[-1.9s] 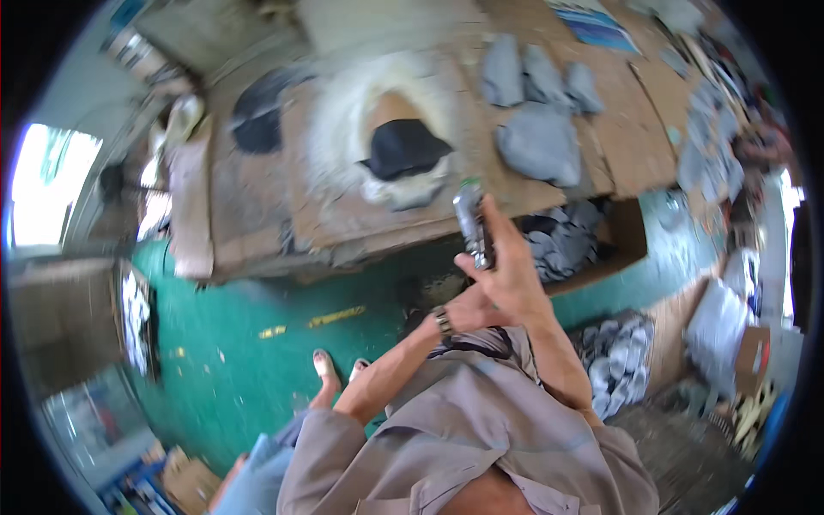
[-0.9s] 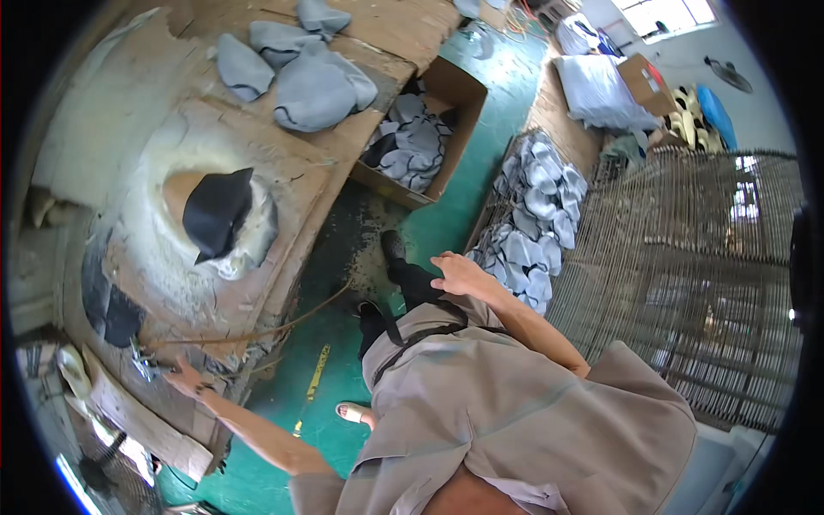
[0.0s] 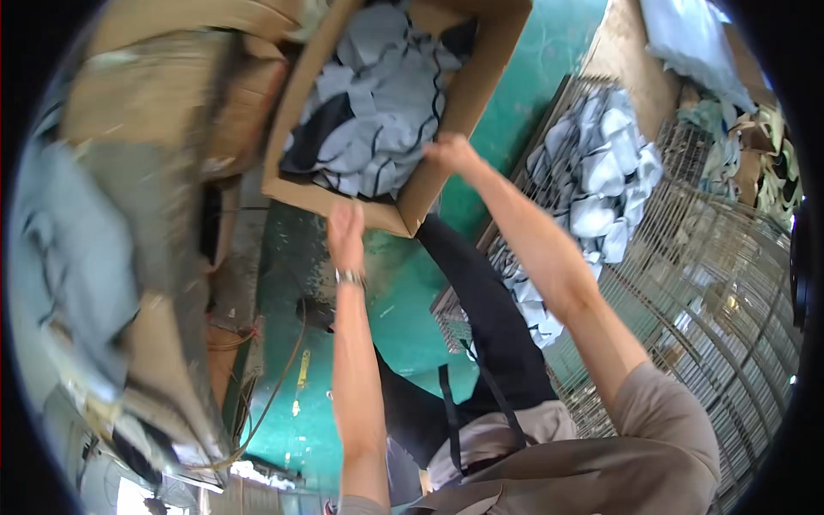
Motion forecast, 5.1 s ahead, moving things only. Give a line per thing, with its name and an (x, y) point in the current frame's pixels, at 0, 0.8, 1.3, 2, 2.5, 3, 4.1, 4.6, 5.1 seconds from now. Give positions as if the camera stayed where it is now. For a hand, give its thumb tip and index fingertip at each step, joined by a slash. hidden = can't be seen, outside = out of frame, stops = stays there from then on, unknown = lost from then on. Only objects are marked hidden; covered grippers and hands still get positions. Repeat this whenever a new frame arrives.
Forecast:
bundle of grey and black fabric covers: (367, 135) (359, 151) (411, 171) outside hidden (140, 472) (146, 474) stops
left hand: (352, 207)/(338, 201) (375, 164)/(363, 163) (436, 203)/(402, 185) unknown
right hand: (421, 159)/(425, 149) (397, 155)/(390, 163) (393, 190)/(383, 199) (339, 487)/(329, 468) (129, 494)/(131, 481) (133, 464)/(125, 444) outside (212, 500)/(213, 490) (254, 472)/(248, 459)

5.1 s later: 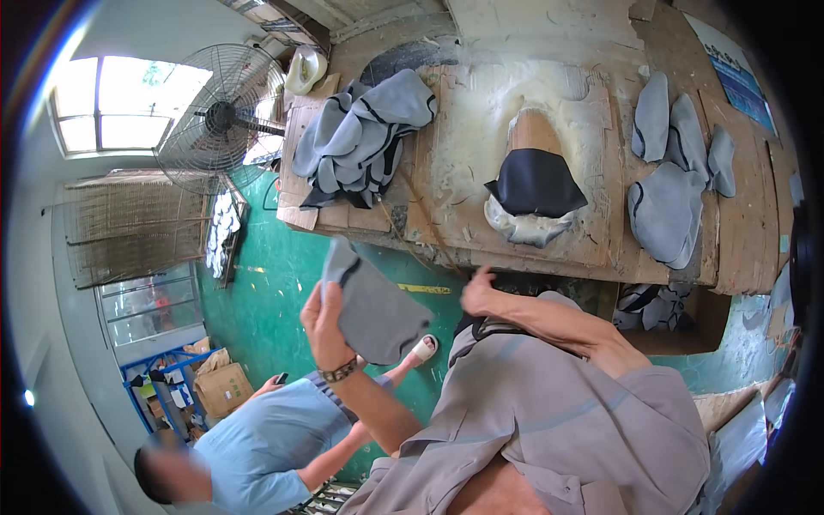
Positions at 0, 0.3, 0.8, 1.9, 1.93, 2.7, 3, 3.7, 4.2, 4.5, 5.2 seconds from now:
grey fabric cover with black trim: (373, 306) (379, 252) (461, 164) (460, 177) (464, 173) (524, 202) (517, 188) (513, 149) (514, 158) (514, 158) hidden
grey fabric cover with black trim: (402, 100) (402, 100) (402, 100) (402, 100) (402, 100) (402, 100) (402, 100) (402, 100) (399, 101) (451, 104) (508, 184)
left hand: (333, 281)/(345, 275) (302, 249)/(324, 228) (363, 160)/(397, 135) (371, 153)/(404, 135) (375, 148)/(408, 132) (473, 207)/(490, 203) (473, 185)/(477, 193) (480, 156)/(466, 161) (396, 103)/(396, 110) (425, 114)/(421, 101) (448, 186)/(463, 169)
right hand: (481, 301)/(477, 291) (449, 283)/(442, 283) (529, 186)/(517, 195) (594, 309)/(594, 323) (592, 296)/(588, 313) (583, 211)/(570, 216) (573, 205)/(562, 216) (516, 183)/(525, 161) (515, 180)/(524, 159) (506, 166)/(515, 144) (567, 169)/(558, 166)

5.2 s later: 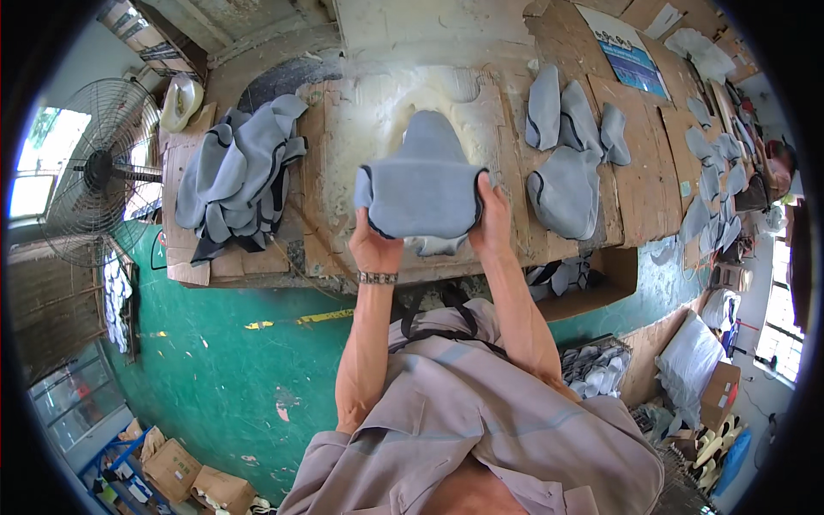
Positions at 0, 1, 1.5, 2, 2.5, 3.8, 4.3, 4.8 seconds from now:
grey fabric cover with black trim: (421, 197) (430, 172) (436, 177) (436, 177) (436, 177) (436, 177) (436, 177) hidden
grey fabric cover with black trim: hidden hidden (235, 163) (176, 159) (264, 138) (337, 197) (369, 207) (436, 200)
left hand: (360, 209)/(372, 188) (386, 200)/(371, 181) (235, 195)/(212, 190) (143, 162)/(137, 172) (163, 138)/(163, 131) (241, 193)/(243, 179) (293, 168)/(324, 160) (365, 246)/(404, 253)
right hand: (486, 175)/(474, 173) (478, 174)/(481, 182) (490, 184)/(492, 176) (510, 283)/(514, 292) (498, 278)/(496, 286) (508, 264)/(500, 260) (401, 286)/(422, 218) (468, 165)/(443, 163)

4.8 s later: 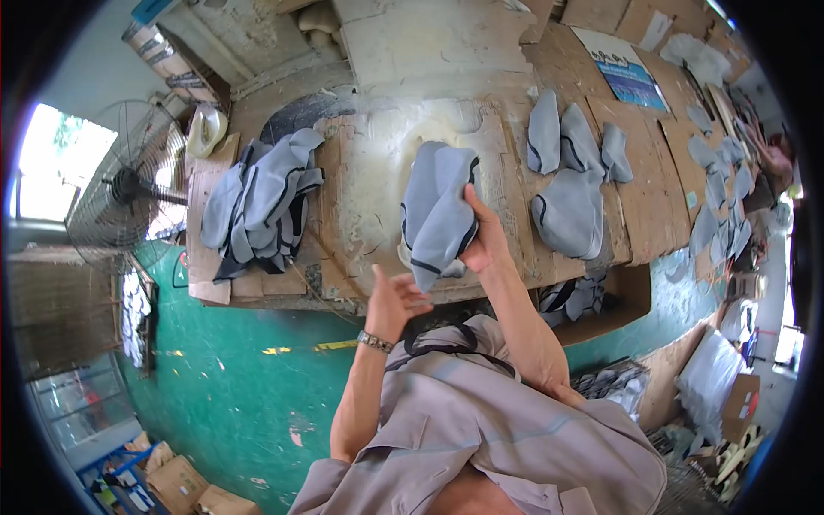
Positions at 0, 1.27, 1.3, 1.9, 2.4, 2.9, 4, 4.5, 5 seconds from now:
grey fabric cover with black trim: (440, 221) (444, 216) (444, 226) (443, 206) (435, 190) (435, 190) hidden hidden hidden
grey fabric cover with black trim: hidden hidden hidden hidden (281, 155) (392, 143) (447, 204) (435, 201) hidden
grey fabric cover with black trim: hidden hidden hidden hidden hidden hidden hidden (249, 173) (410, 220)
left hand: (377, 265)/(414, 273) (390, 215)/(407, 207) (396, 227)/(406, 220) (363, 198)/(340, 185) (271, 165)/(260, 161) (369, 187)/(409, 170) (387, 218)/(373, 207) (251, 187)/(243, 186) (398, 273)/(373, 247)
right hand: (467, 187)/(446, 188) (509, 207)/(496, 202) (510, 221)/(498, 217) (492, 211)/(492, 217) (416, 206)/(414, 198) (410, 109)/(397, 114) (487, 205)/(492, 212) (462, 215)/(463, 211) (437, 202)/(433, 193)

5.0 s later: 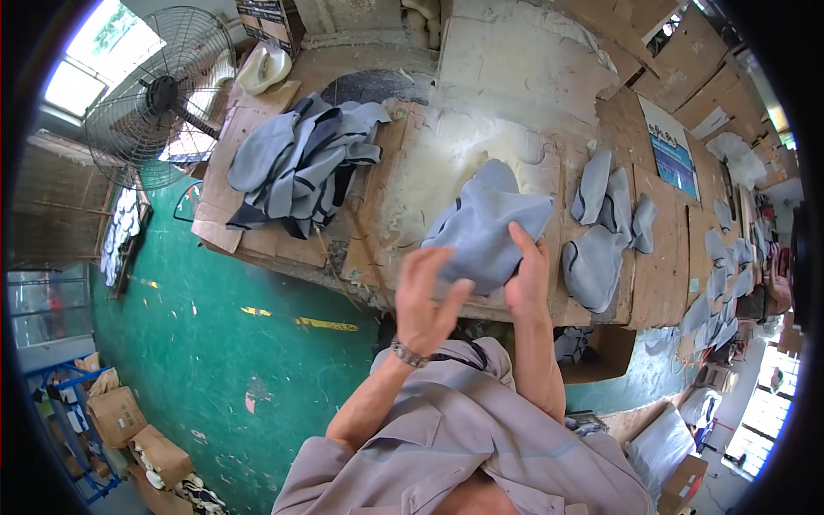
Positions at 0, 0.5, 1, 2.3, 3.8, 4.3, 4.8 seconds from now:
grey fabric cover with black trim: (487, 234) (481, 238) (488, 236) (486, 213) hidden hidden hidden
grey fabric cover with black trim: hidden hidden hidden (265, 153) (502, 242) (493, 220) (498, 212)
left hand: (462, 282)/(447, 251) (407, 218)/(433, 208) (438, 239)/(438, 245) (243, 177)/(238, 190) (439, 253)/(448, 248) (448, 222)/(441, 217) (374, 176)/(355, 158)
right hand: (515, 225)/(508, 214) (542, 218)/(528, 211) (528, 255)/(525, 257) (474, 234)/(478, 219) (541, 277)/(529, 270) (527, 240)/(523, 244) (497, 248)/(501, 231)

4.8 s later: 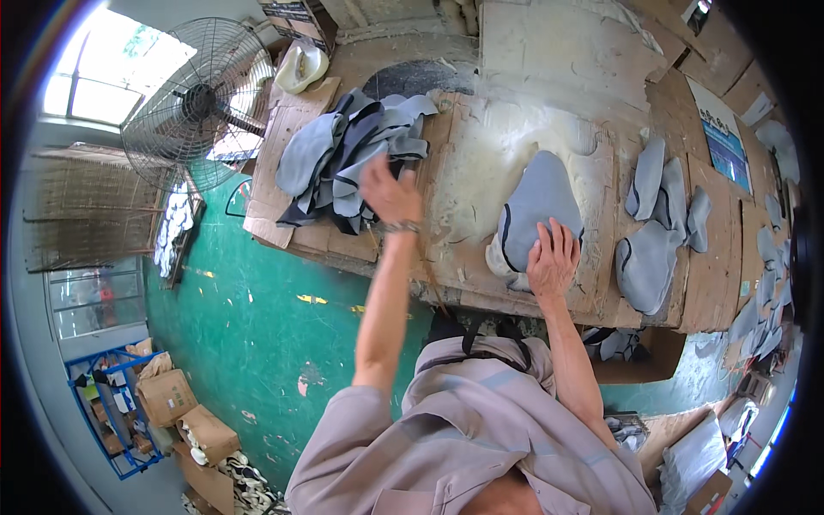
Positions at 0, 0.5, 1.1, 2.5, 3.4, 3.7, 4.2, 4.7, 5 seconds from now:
grey fabric cover with black trim: hidden (327, 168) (537, 167) (523, 213) (557, 288) (557, 288) (557, 288) hidden hidden
grey fabric cover with black trim: hidden hidden hidden (334, 152) (466, 178) (528, 200) (533, 189) (531, 234) (524, 212)
left hand: (410, 173)/(388, 157) (306, 151)/(295, 156) (534, 262)/(532, 235) (322, 172)/(315, 173) (445, 163)/(457, 180) (439, 190)/(452, 193) (450, 183)/(478, 175) (477, 245)/(482, 244) (484, 226)/(476, 228)
right hand: (540, 244)/(544, 227) (534, 241)/(538, 222) (583, 140)/(570, 132) (568, 224)/(569, 232) (451, 278)/(480, 234) (516, 202)/(520, 194) (594, 197)/(571, 181) (576, 257)/(574, 264) (565, 222)/(566, 228)

